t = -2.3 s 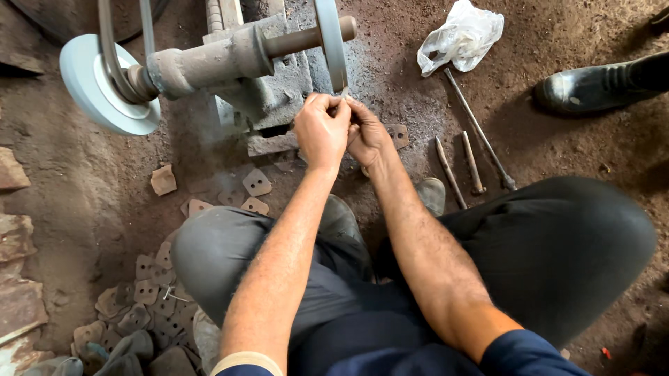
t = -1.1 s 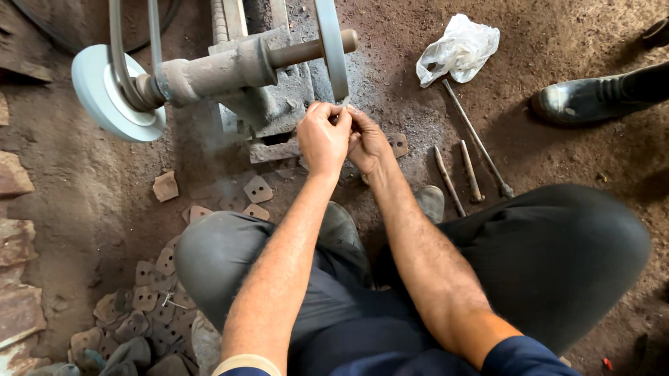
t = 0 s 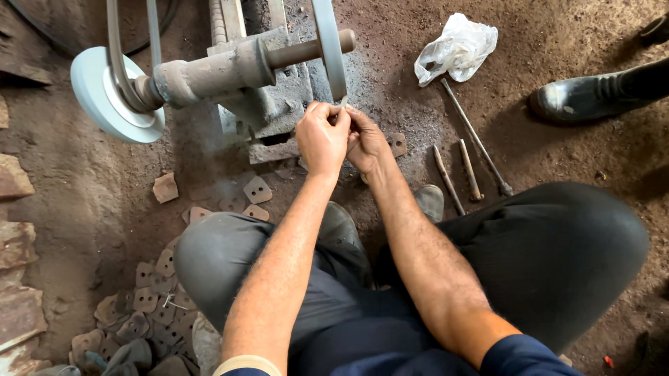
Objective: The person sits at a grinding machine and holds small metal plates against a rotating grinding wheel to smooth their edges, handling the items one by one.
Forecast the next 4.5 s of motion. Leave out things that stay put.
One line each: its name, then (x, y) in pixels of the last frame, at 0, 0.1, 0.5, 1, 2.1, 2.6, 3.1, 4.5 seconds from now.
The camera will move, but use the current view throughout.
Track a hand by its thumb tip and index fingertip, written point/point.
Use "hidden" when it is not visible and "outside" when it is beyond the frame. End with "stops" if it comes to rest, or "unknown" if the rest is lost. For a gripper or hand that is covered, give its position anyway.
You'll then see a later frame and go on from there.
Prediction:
small metal piece: (344, 103) (342, 103) (344, 103) (352, 103) (354, 114) hidden hidden (342, 105)
left hand: (343, 110)/(339, 115) (342, 109)/(338, 114) (344, 111)/(340, 115) (349, 112)/(343, 115) (349, 128)/(346, 124) (359, 171)/(348, 165) (357, 170)/(348, 165) (337, 110)/(335, 109)
right hand: (349, 107)/(341, 109) (348, 107)/(340, 110) (349, 106)/(344, 111) (358, 110)/(350, 110) (363, 118)/(357, 110) (368, 168)/(377, 169) (365, 170)/(374, 171) (353, 109)/(347, 107)

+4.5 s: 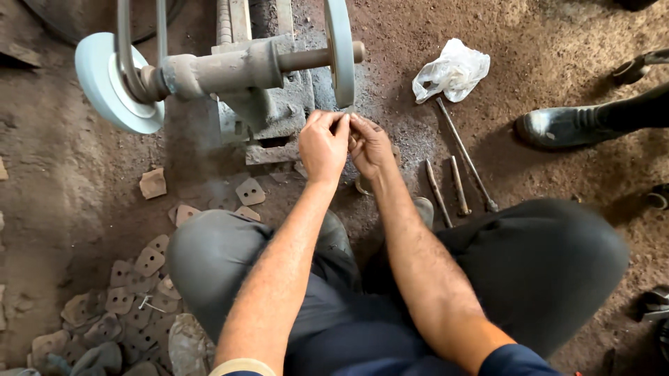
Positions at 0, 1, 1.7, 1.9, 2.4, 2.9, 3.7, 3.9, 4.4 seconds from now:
small metal piece: (348, 113) (349, 110) (350, 110) (349, 111) (348, 110) (349, 111) (358, 132) (370, 158) hidden
left hand: (346, 117)/(343, 116) (350, 115)/(345, 120) (351, 116)/(346, 120) (351, 116)/(347, 119) (349, 116)/(345, 119) (351, 116)/(345, 121) (352, 141)/(347, 144) (346, 157)/(344, 157) (352, 170)/(348, 168)
right hand: (357, 118)/(351, 115) (354, 116)/(346, 118) (353, 116)/(346, 118) (354, 115)/(348, 117) (353, 115)/(345, 118) (354, 116)/(347, 117) (368, 136)/(365, 136) (368, 161)/(372, 162) (361, 185)/(368, 181)

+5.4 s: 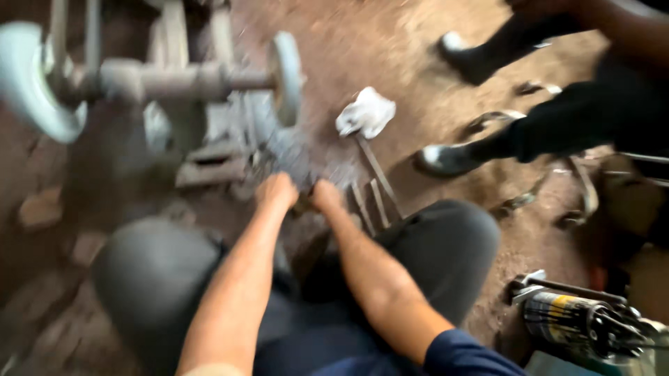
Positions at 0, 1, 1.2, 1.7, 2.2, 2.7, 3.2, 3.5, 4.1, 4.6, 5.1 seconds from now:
small metal piece: hidden hidden (307, 172) (298, 156) (297, 154) (295, 144) (293, 135) stops
left hand: (290, 187)/(286, 188) (293, 186)/(289, 187) (302, 170)/(297, 178) (296, 157)/(297, 157) (291, 151)/(293, 158) (298, 145)/(300, 146) (311, 137)/(310, 149) (315, 135)/(310, 150) (316, 137)/(306, 145) (313, 138)/(303, 147) (311, 138)/(304, 150)
right hand: (309, 196)/(315, 194) (300, 192)/(309, 192) (307, 169)/(308, 169) (301, 159)/(300, 153) (299, 156)/(297, 145) (301, 145)/(298, 138) (300, 139)/(300, 134) stops

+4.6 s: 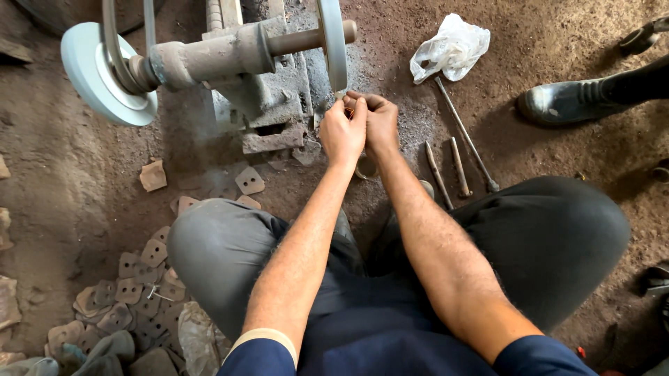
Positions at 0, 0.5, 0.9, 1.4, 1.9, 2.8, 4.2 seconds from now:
left hand: (363, 99)/(354, 109) (362, 99)/(355, 114) (361, 99)/(355, 112) (360, 99)/(354, 113) (360, 99)/(356, 112) (357, 126)/(347, 137) (382, 129)/(380, 127)
right hand: (349, 99)/(348, 94) (348, 98)/(348, 93) (348, 98)/(348, 94) (347, 98)/(347, 94) (348, 98)/(347, 94) (366, 119)/(370, 120) (377, 122)/(382, 118)

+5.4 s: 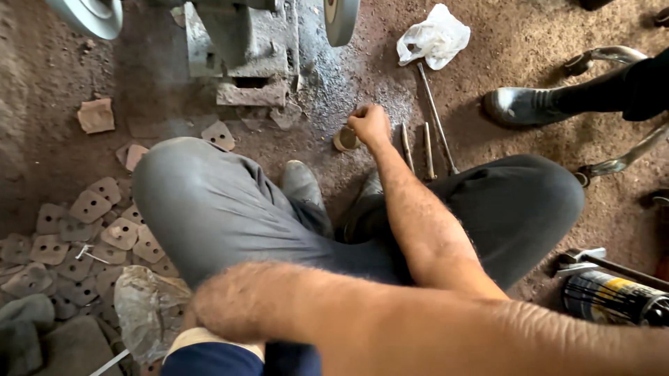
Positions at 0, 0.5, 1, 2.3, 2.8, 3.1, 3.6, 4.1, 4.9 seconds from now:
small metal piece: (350, 129) (344, 132) (347, 131) (351, 88) (345, 66) (345, 61) (347, 49) stops
right hand: (351, 121)/(352, 119) (346, 129)/(349, 126) (349, 137)/(355, 133) (358, 94)/(359, 87) (353, 70)/(352, 62) (354, 64)/(354, 57) (353, 54)/(353, 47) stops

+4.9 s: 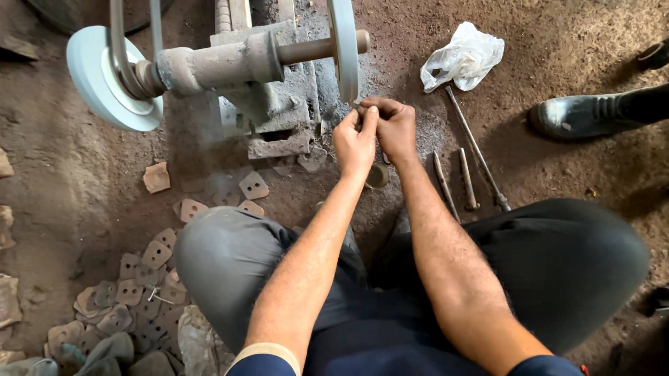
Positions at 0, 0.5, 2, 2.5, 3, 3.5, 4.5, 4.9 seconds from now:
small metal piece: (355, 104) (356, 106) (359, 104) (358, 105) (379, 139) (373, 133) (359, 118) (356, 107)
left hand: (374, 108)/(373, 121) (379, 109)/(371, 121) (381, 109)/(374, 121) (378, 108)/(371, 120) (359, 133)/(354, 142) (368, 143)/(357, 141) (365, 121)/(373, 120) (375, 112)/(376, 121)
right hand: (364, 111)/(364, 103) (365, 110)/(365, 103) (366, 109)/(366, 101) (364, 110)/(364, 102) (378, 141)/(379, 140) (370, 173)/(374, 177) (363, 119)/(362, 110) (365, 112)/(364, 104)

